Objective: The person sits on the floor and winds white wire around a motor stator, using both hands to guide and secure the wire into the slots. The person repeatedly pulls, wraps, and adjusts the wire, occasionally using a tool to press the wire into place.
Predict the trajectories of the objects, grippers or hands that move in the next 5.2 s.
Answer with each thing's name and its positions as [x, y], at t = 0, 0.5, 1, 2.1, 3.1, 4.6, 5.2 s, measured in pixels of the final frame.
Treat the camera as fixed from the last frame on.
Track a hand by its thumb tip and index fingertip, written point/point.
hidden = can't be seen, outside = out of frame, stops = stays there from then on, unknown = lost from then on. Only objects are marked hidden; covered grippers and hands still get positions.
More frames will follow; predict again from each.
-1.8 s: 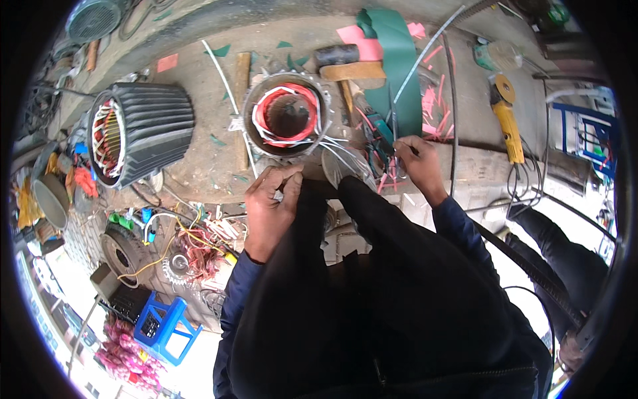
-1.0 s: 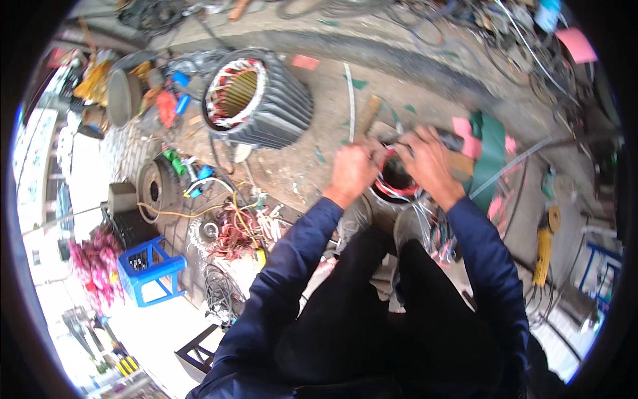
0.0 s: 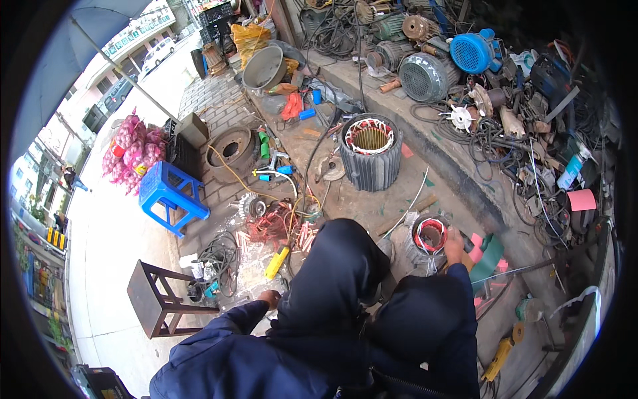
left hand: [284, 301]/[280, 298] [277, 278]/[275, 275] [283, 214]/[282, 217] [338, 162]/[334, 161] [338, 164]/[335, 162] [335, 160]/[338, 166] [333, 155]/[330, 151]
right hand: [451, 226]/[450, 225] [464, 233]/[465, 237] [454, 149]/[459, 158] [354, 163]/[368, 157] stops

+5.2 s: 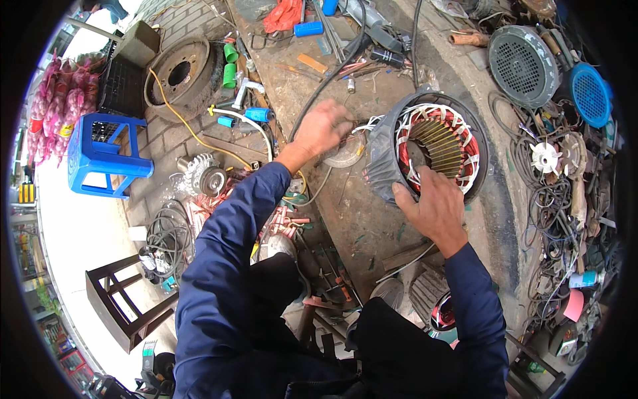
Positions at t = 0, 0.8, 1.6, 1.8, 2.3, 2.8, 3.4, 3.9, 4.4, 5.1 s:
left hand: [347, 125]/[343, 117] [334, 120]/[330, 120] [347, 129]/[346, 133] [346, 137]/[351, 141] [345, 140]/[351, 142] [347, 142]/[349, 133] [340, 139]/[336, 137] [340, 137]/[339, 132] [316, 112]/[323, 118] [341, 144]/[335, 151]

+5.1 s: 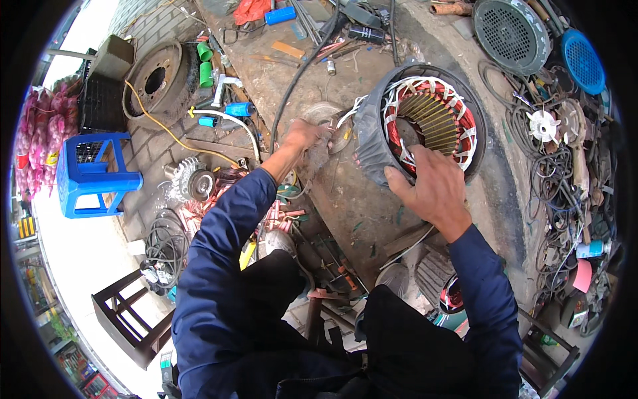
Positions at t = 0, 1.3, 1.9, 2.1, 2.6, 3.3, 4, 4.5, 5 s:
white stator lead wires: [347, 116] [347, 116] [347, 114] [345, 113] [342, 101] [346, 107] stops
left hand: [327, 130]/[322, 137] [326, 130]/[335, 129] [326, 129]/[323, 126] [332, 124]/[328, 126] [315, 98]/[323, 101] [317, 121]/[316, 123] [320, 124]/[316, 112] [315, 121]/[318, 120] [307, 125]/[308, 114]

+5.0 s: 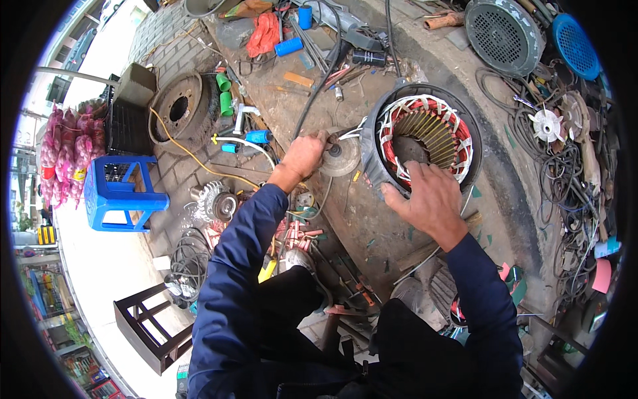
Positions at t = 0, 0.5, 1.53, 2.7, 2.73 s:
thick black power cable: [311, 100] [311, 100] [295, 110] [267, 106] [267, 105]
left hand: [320, 149]/[320, 139] [324, 145]/[328, 147] [307, 116]/[303, 116] [268, 118]/[261, 105] [267, 114]/[262, 101]

